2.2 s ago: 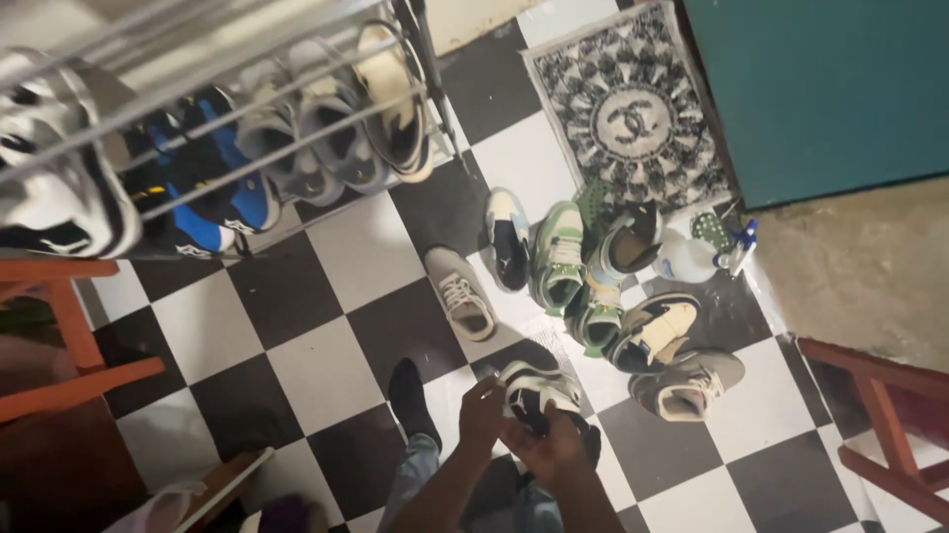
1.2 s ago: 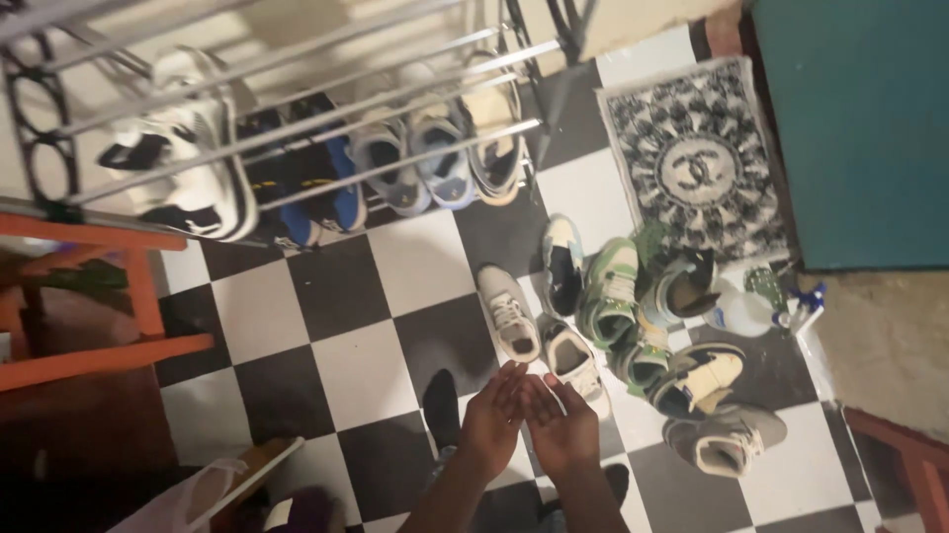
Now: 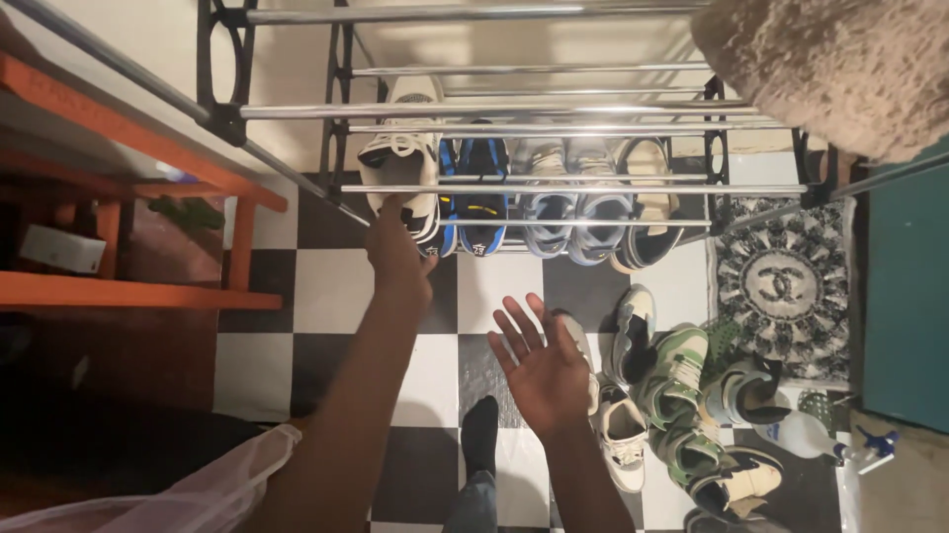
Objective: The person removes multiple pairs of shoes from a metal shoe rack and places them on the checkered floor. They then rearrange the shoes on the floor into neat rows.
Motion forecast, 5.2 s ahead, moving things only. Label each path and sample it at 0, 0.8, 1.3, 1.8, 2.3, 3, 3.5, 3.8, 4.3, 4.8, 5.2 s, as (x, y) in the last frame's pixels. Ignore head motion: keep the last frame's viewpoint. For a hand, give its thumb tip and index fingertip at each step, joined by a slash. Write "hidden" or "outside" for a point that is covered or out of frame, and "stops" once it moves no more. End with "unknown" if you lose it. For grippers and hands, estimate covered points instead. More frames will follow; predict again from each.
white sneaker with black trim: (403, 160) (537, 254) (700, 472) (758, 467) (750, 466) stops
black and blue sneaker: (443, 200) (443, 200) (443, 200) (443, 200) (443, 200) (443, 200) (443, 200) (427, 186) (434, 219) (516, 353) (620, 427)
left hand: (394, 193)/(402, 204) (520, 331)/(509, 298) (682, 511)/(654, 488) (782, 524)/(771, 510) (772, 513)/(776, 518) (606, 428)/(624, 423) (468, 292)/(458, 270) (446, 264)/(434, 220) (450, 280)/(449, 251) (530, 410)/(523, 379) (634, 499)/(642, 462)
right hand: (563, 320)/(534, 302) (636, 383)/(597, 364) (769, 521)/(746, 499) (799, 527)/(804, 514) (787, 529)/(778, 517) (719, 467)/(689, 441) (657, 417)/(631, 396) (603, 388)/(578, 371) (586, 390)/(557, 377) (584, 421)/(560, 411) (645, 483)/(619, 475)

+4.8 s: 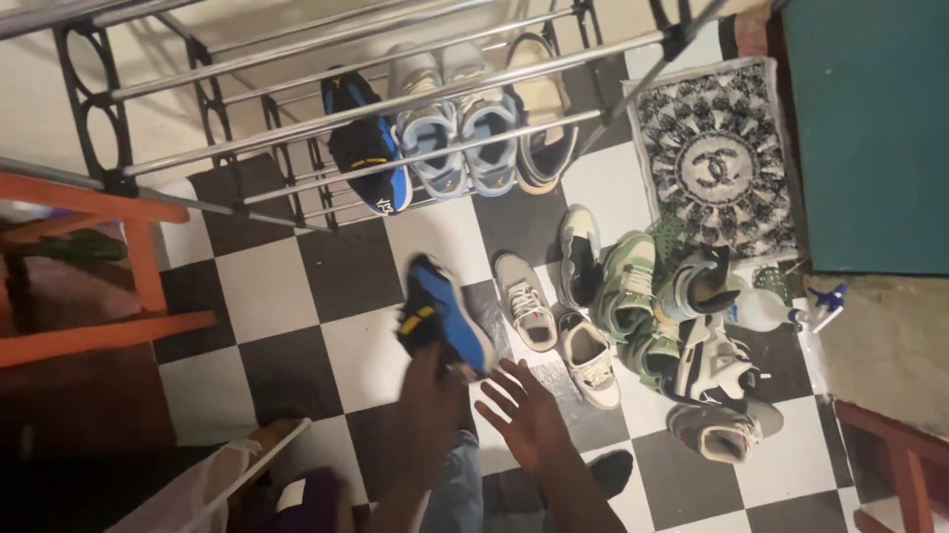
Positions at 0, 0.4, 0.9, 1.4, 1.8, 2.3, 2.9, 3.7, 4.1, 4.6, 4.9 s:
black and blue sneaker: (442, 317) (569, 363) (619, 310) (607, 299) (604, 296) (583, 296) (593, 303) (603, 309) (615, 300) (608, 309) (608, 309)
left hand: (459, 371)/(444, 341) (584, 431)/(584, 392) (613, 368)/(631, 353) (599, 360)/(615, 342) (597, 361)/(606, 345) (594, 356)/(592, 345) (580, 366)/(582, 354) (603, 364)/(607, 351) (623, 370)/(626, 356) (577, 394)/(575, 382) (518, 340)/(516, 335)
right hand: (524, 367)/(500, 363) (604, 410)/(580, 409) (631, 411)/(623, 415) (659, 328)/(648, 321) (655, 332)/(645, 328) (634, 330)/(631, 327) (643, 283)/(623, 293) (634, 327)/(621, 323) (633, 355)/(625, 345) (605, 373)/(597, 371) (564, 376)/(553, 368)

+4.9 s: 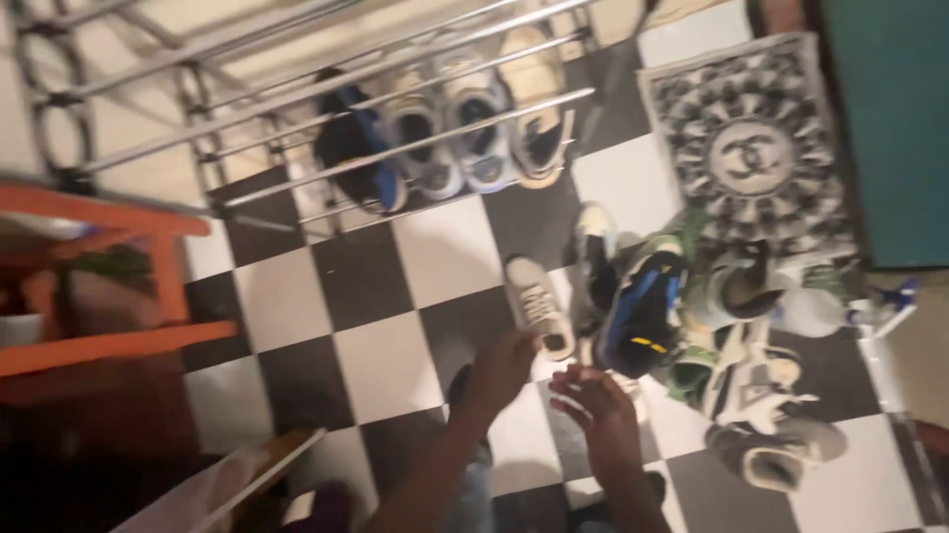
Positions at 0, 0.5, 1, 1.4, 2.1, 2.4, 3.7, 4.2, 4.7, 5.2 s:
black and blue sneaker: (356, 144) (349, 139) (369, 169) (446, 326) (698, 407) (703, 343) (672, 345) stops
white and light blue sneaker: (420, 130) (420, 130) (420, 130) (420, 130) (420, 130) (420, 130) (413, 133) (415, 157) (395, 162) (421, 230)
left hand: (533, 343)/(532, 338) (363, 173)/(374, 184) (379, 232)/(383, 225) (439, 394)/(442, 374) (657, 456)/(640, 413) (677, 405)/(656, 376) (419, 170)/(430, 178) (395, 204)/(419, 213) (384, 203)/(418, 207) (408, 273)/(438, 285)
right hand: (585, 382)/(573, 373) (483, 292)/(465, 287) (472, 319)/(454, 319) (452, 368)/(479, 350) (691, 437)/(697, 428) (701, 401)/(701, 384) (519, 286)/(502, 269) (498, 327)/(484, 322) (504, 326)/(489, 322) (477, 344)/(488, 312)

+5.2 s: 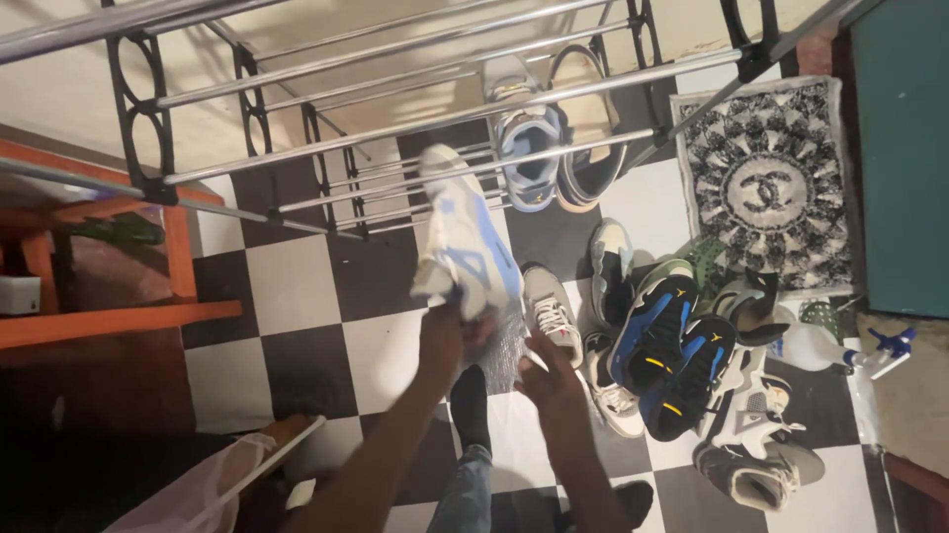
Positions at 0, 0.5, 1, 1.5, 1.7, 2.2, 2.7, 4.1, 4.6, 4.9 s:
white and light blue sneaker: (464, 241) (539, 323) (612, 361) (747, 427) (756, 430) (738, 397) stops
cream and navy sneaker: (586, 129) (586, 129) (586, 129) (586, 129) (586, 129) (586, 129) (586, 129) (594, 279) (638, 376) (645, 415)
left hand: (455, 288)/(479, 300) (523, 408)/(510, 400) (612, 442)/(581, 426) (758, 483)/(722, 476) (775, 476)/(744, 471) (731, 482)/(715, 456) (622, 442)/(629, 434) (595, 318)/(594, 310) (569, 426)/(565, 420) (654, 468)/(624, 437)
right hand: (525, 369)/(531, 335) (538, 393)/(553, 357) (622, 437)/(621, 399) (759, 473)/(751, 466) (768, 469)/(759, 465) (753, 487)/(739, 465) (708, 465)/(680, 441) (623, 392)/(585, 379) (645, 423)/(668, 394) (676, 417)/(627, 403)

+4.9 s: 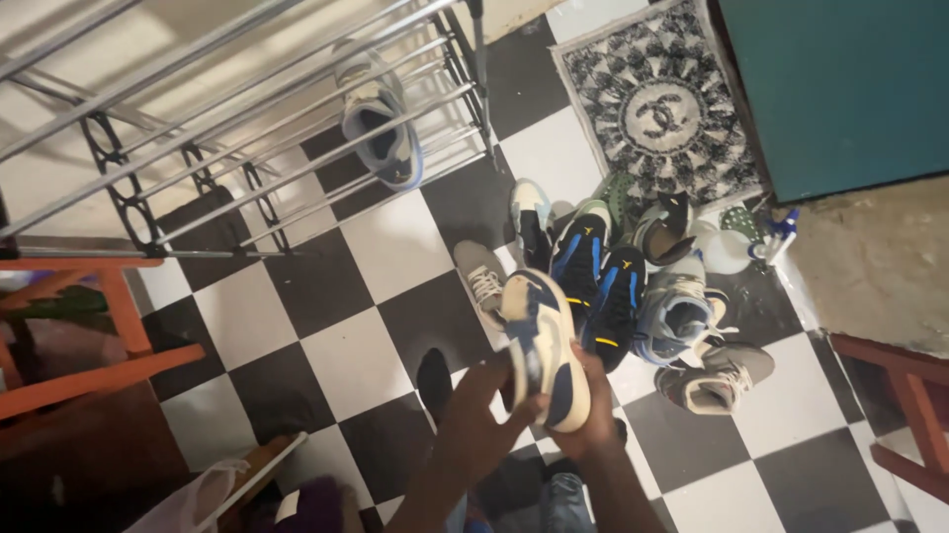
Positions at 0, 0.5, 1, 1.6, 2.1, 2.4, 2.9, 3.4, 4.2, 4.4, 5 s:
white and light blue sneaker: (377, 118) (377, 118) (377, 118) (377, 118) (373, 133) (390, 192) (388, 191) (409, 183) (645, 306) (626, 299) (589, 308)
cream and navy sneaker: (541, 351) (525, 286) (510, 293) stops
left hand: (543, 396)/(523, 375) (537, 335)/(541, 317) (513, 345)/(514, 326) (417, 227)/(382, 167) (392, 201)/(388, 168) (385, 260)/(390, 226) (381, 265)/(393, 235) (455, 240)/(439, 231) (637, 366)/(636, 347) (609, 367)/(620, 349) (269, 317)/(261, 300)
right hand: (576, 347)/(535, 346) (551, 344)/(535, 339) (544, 377)/(525, 371) (530, 287)/(498, 268) (501, 320)/(471, 305) (521, 336)/(492, 320) (537, 346)/(510, 331) (554, 359)/(526, 346) (663, 370)/(645, 352) (652, 368)/(633, 357) (567, 206)/(558, 207)

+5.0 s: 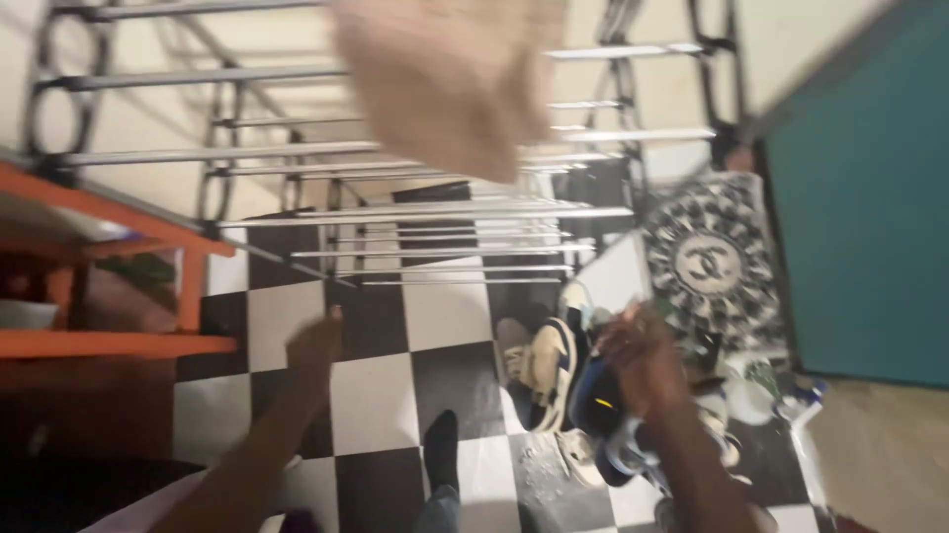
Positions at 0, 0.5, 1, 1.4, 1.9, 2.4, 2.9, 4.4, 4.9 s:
cream and navy sneaker: (549, 373) (549, 373) (549, 373) (549, 373) (549, 373) (554, 349) (529, 413) (513, 312) (513, 312)
grey sneaker with white laces: (513, 355) (513, 355) (513, 355) (513, 355) (513, 355) (513, 355) (513, 355) (483, 346) (401, 311)
metal shoe rack: (415, 148) (428, 137) (453, 136) (453, 208) stops
left hand: (340, 331)/(340, 314) (270, 225)/(274, 215) (287, 209)/(294, 213) (299, 263)/(288, 244) (511, 434)/(509, 434) (530, 391)/(532, 392) (506, 452)/(505, 452) (484, 383)/(485, 386) (396, 345)/(397, 340)
right hand: (643, 311)/(633, 309) (606, 175)/(621, 153) (634, 162)/(646, 156) (618, 231)/(620, 219) (610, 410)/(594, 399) (553, 417)/(569, 402) (537, 458)/(539, 452) (491, 391)/(488, 373) (415, 345)/(415, 337)

